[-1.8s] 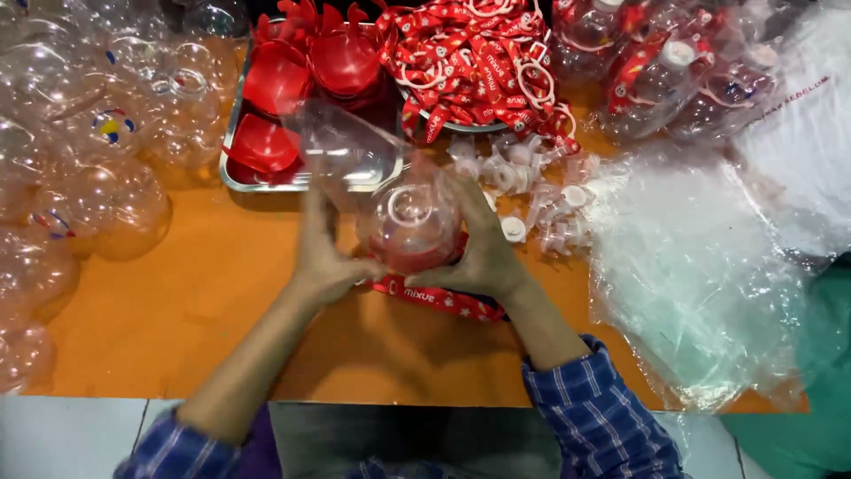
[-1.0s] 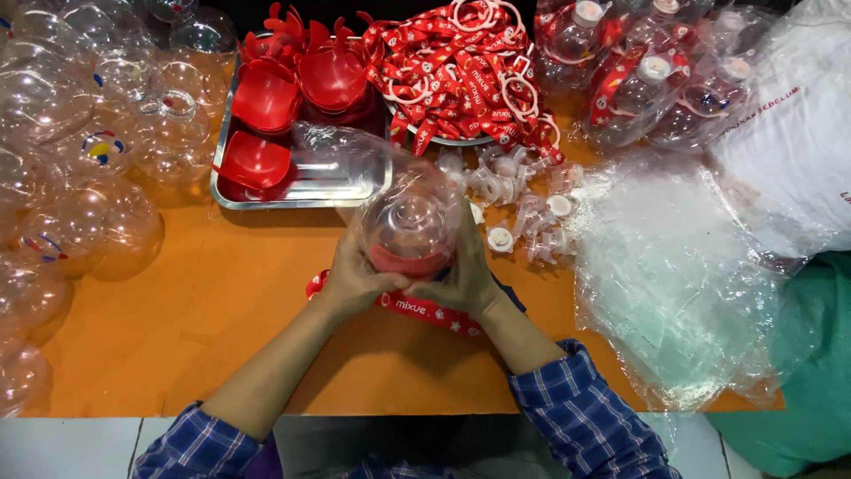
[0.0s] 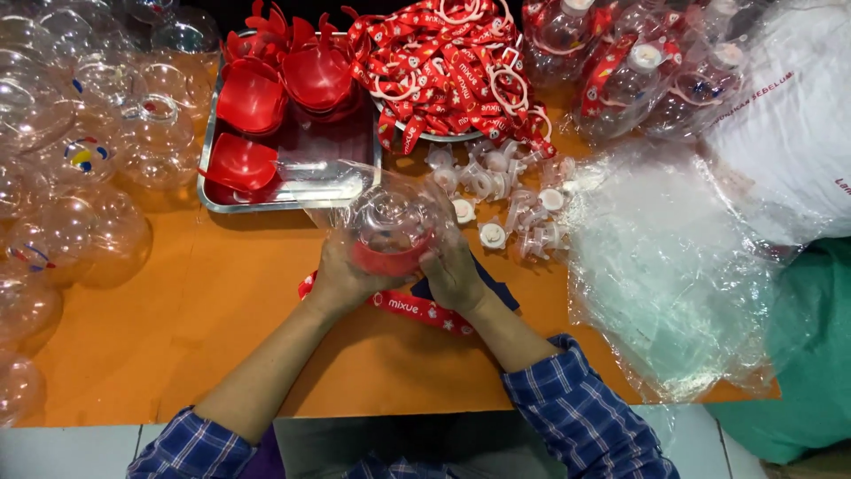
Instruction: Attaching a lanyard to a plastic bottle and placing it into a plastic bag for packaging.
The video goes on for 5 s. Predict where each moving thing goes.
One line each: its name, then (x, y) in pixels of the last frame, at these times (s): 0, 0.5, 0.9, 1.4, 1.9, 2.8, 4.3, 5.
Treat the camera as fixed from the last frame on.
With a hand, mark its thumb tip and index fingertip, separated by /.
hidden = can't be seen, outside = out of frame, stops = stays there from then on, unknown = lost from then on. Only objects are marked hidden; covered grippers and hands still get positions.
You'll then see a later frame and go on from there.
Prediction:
clear round plastic bottle with red cape and white cap: (391, 233) (392, 231) (393, 235) (355, 218) (342, 211) (353, 209) (353, 214) (349, 206)
clear plastic bag: (382, 210) (386, 213) (388, 217) (323, 182) (309, 168) (333, 174) (339, 195) (343, 187)
left hand: (430, 279)/(401, 214) (419, 290)/(357, 188) (410, 298)/(367, 189) (370, 254)/(330, 175) (346, 231)/(332, 186) (378, 249)/(312, 173) (389, 253)/(302, 176) (371, 243)/(299, 158)
right hand: (409, 255)/(399, 203) (395, 269)/(406, 189) (375, 292)/(388, 181) (389, 304)/(408, 188) (373, 276)/(373, 250) (362, 268)/(371, 236) (399, 256)/(412, 235) (338, 250)/(364, 188)

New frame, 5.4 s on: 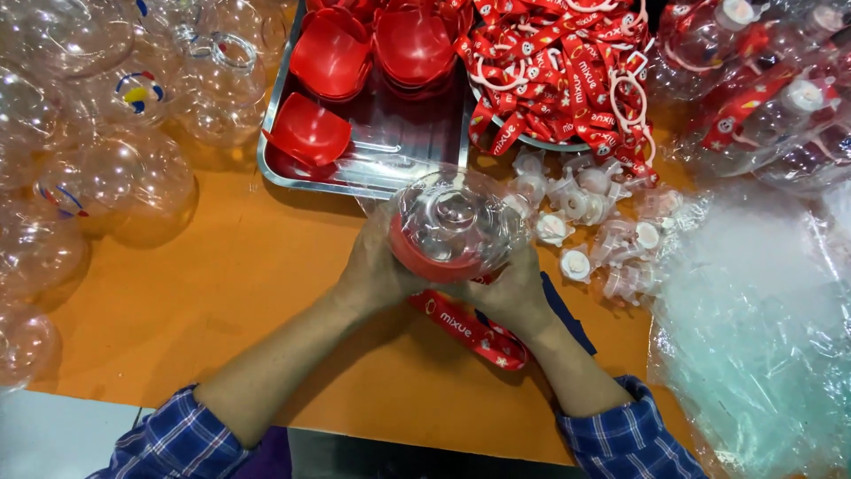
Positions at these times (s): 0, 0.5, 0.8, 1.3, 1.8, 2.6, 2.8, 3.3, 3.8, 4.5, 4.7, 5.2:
clear round plastic bottle with red cape and white cap: (445, 230) (445, 231) (442, 229) (432, 226) (442, 230) (432, 212) (434, 232) (439, 224) stops
clear plastic bag: (448, 213) (437, 211) (438, 212) (424, 205) (434, 206) (437, 180) (429, 209) (435, 201) (438, 201) (441, 207) stops
left hand: (475, 281)/(437, 183) (400, 246)/(405, 245) (408, 234)/(410, 246) (421, 241)/(417, 239) (411, 241)/(400, 244) (401, 234)/(416, 236) (415, 243)/(422, 241) (408, 247)/(408, 249) (403, 243)/(402, 247) (402, 246)/(398, 252) (396, 245)/(392, 256) (400, 247)/(394, 261)
right hand: (433, 280)/(456, 228) (495, 257)/(493, 227) (499, 245)/(480, 262) (481, 262)/(464, 260) (480, 261)/(492, 270) (486, 257)/(490, 264) (490, 256)/(498, 249) (479, 251)/(481, 251) (487, 252)/(485, 252) (488, 254)/(488, 256) (487, 256)/(486, 256) (481, 257)/(484, 253)

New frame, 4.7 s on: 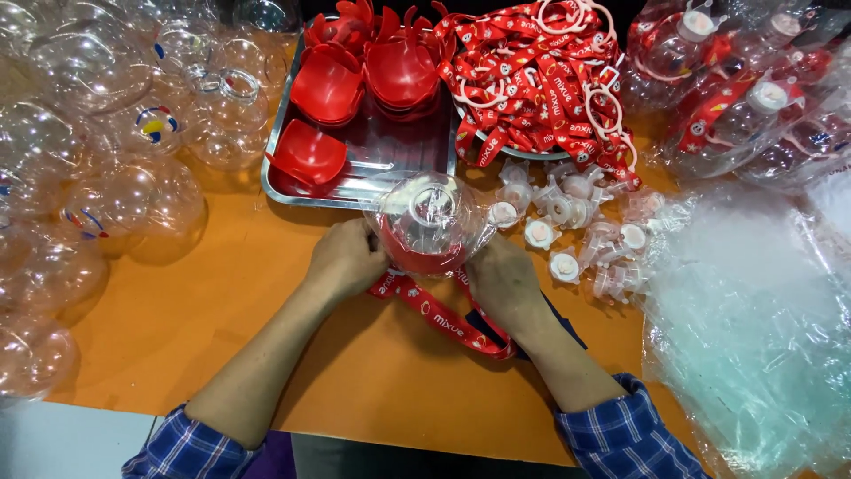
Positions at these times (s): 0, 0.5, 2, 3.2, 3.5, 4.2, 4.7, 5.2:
clear round plastic bottle with red cape and white cap: (428, 226) (425, 225) (423, 264) (432, 295) stops
clear plastic bag: (429, 214) (428, 214) (423, 275) (427, 310) stops
red Mixue lanyard: (448, 323) (448, 323) (427, 225) (441, 253) (446, 274) (404, 215) (416, 199) (421, 166)
left hand: (382, 246)/(380, 258) (385, 247)/(381, 261) (345, 325)/(408, 189) (372, 249)/(410, 167) (374, 263)/(413, 190) (406, 242)/(377, 159) (428, 224)/(412, 129) (446, 206)/(433, 44)
right hand: (471, 255)/(471, 256) (466, 256)/(469, 253) (502, 276)/(510, 206) (508, 272)/(503, 184) (515, 285)/(502, 230) (437, 196)/(447, 150) (459, 161)/(440, 246) (458, 208)/(457, 189)

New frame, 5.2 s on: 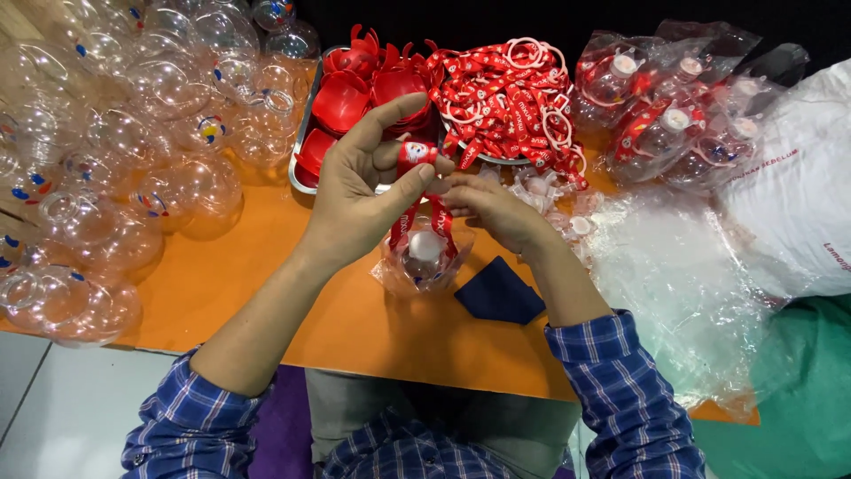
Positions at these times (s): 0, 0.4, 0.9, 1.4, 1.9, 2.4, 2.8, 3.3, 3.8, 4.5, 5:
red Mixue lanyard: (419, 160) (417, 139) (419, 102) (460, 84) (452, 114) (460, 70) (443, 79) (462, 95) (488, 159) (507, 183) (454, 191)
left hand: (433, 173)/(428, 97) (443, 152)/(435, 59) (427, 115)/(441, 20) (440, 109)/(444, 103) (441, 131)/(445, 116) (435, 91)/(446, 74) (435, 77)/(461, 30) (456, 186)/(455, 169) (438, 217)/(433, 211) (417, 218)/(435, 222) (427, 217)/(428, 222)
right hand: (442, 191)/(442, 182) (429, 201)/(421, 187) (489, 195)/(448, 161) (469, 108)/(475, 95) (481, 140)/(461, 109) (482, 78)/(479, 54) (410, 137)/(406, 102) (434, 100)/(428, 106) (521, 152)/(516, 133) (539, 158)/(548, 107) (455, 190)/(443, 155)

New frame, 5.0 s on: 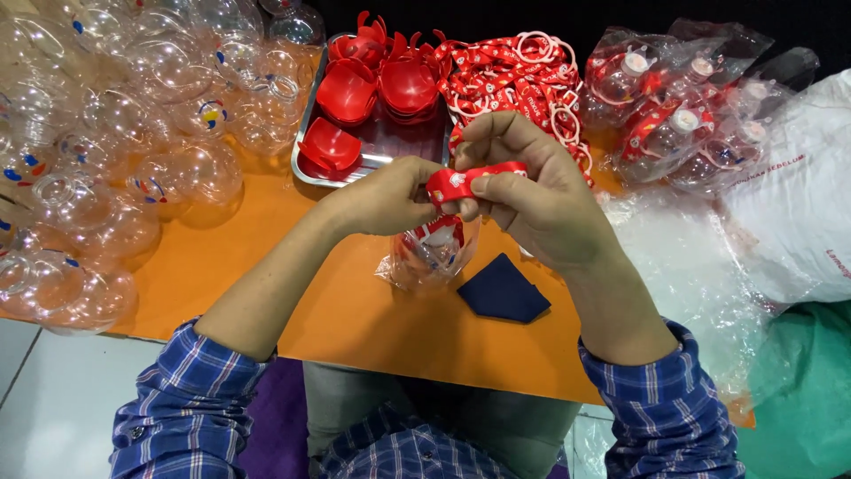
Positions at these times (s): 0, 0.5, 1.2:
red Mixue lanyard: (468, 182) (440, 202) (440, 206)
left hand: (436, 209)/(437, 213) (428, 223)/(452, 204) (446, 224)/(451, 199)
right hand: (472, 180)/(461, 144) (457, 211)/(458, 178) (446, 231)/(450, 201)

